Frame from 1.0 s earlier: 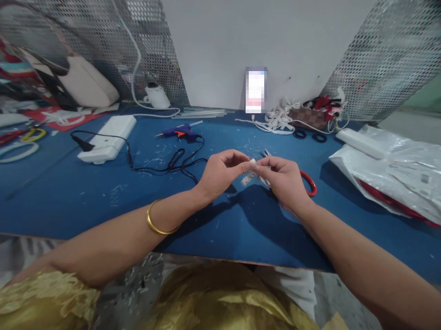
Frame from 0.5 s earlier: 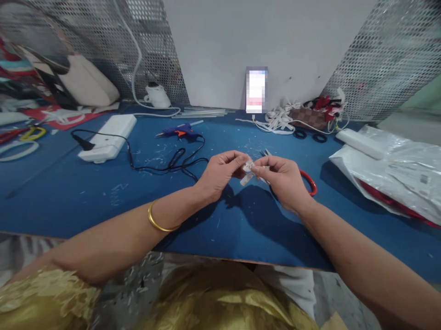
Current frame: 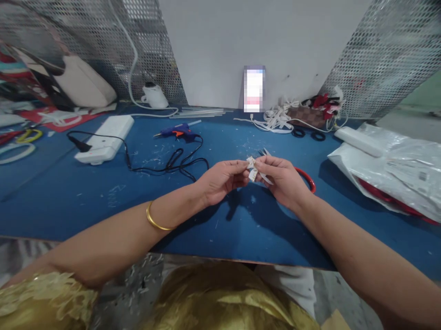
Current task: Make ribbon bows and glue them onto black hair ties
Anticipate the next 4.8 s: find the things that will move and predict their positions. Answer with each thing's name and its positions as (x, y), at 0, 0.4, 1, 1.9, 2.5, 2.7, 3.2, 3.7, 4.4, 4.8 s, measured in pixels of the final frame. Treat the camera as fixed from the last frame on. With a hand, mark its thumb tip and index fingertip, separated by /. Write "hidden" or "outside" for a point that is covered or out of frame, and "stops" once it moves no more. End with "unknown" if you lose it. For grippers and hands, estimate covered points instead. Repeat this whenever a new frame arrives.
left hand: (253, 163)/(252, 170) (249, 158)/(246, 164) (248, 162)/(244, 163) (255, 165)/(247, 177) (256, 169)/(249, 179) (254, 166)/(249, 174) (256, 169)/(250, 175) (252, 161)/(252, 170) (250, 159)/(247, 168) (252, 163)/(251, 166)
right hand: (254, 164)/(255, 170) (262, 153)/(255, 163) (254, 166)/(256, 168) (254, 164)/(254, 168) (252, 163)/(253, 171) (256, 162)/(256, 168) (253, 164)/(256, 171) stops

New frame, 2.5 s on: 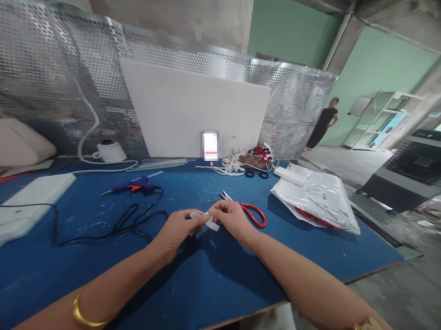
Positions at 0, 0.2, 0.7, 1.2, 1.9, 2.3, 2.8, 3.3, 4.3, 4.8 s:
white ribbon bow: (208, 220) (207, 216) (209, 219) (207, 212) (207, 210) (206, 212) (202, 217) (205, 211) (209, 208) (204, 209)
left hand: (212, 215)/(207, 226) (209, 213)/(207, 221) (211, 215)/(207, 222) (207, 209)/(209, 217) (205, 208)/(205, 216) (207, 211)/(208, 213) (206, 214)/(205, 218) (210, 215)/(212, 214) (212, 215)/(213, 218) (207, 211)/(210, 211)
right hand: (208, 210)/(211, 217) (211, 209)/(212, 214) (209, 211)/(212, 217) (208, 212)/(212, 213) (207, 214)/(209, 215) (206, 213)/(208, 220) (205, 225)/(206, 237) (209, 212)/(211, 219) (216, 209)/(216, 216) (212, 211)/(210, 219)

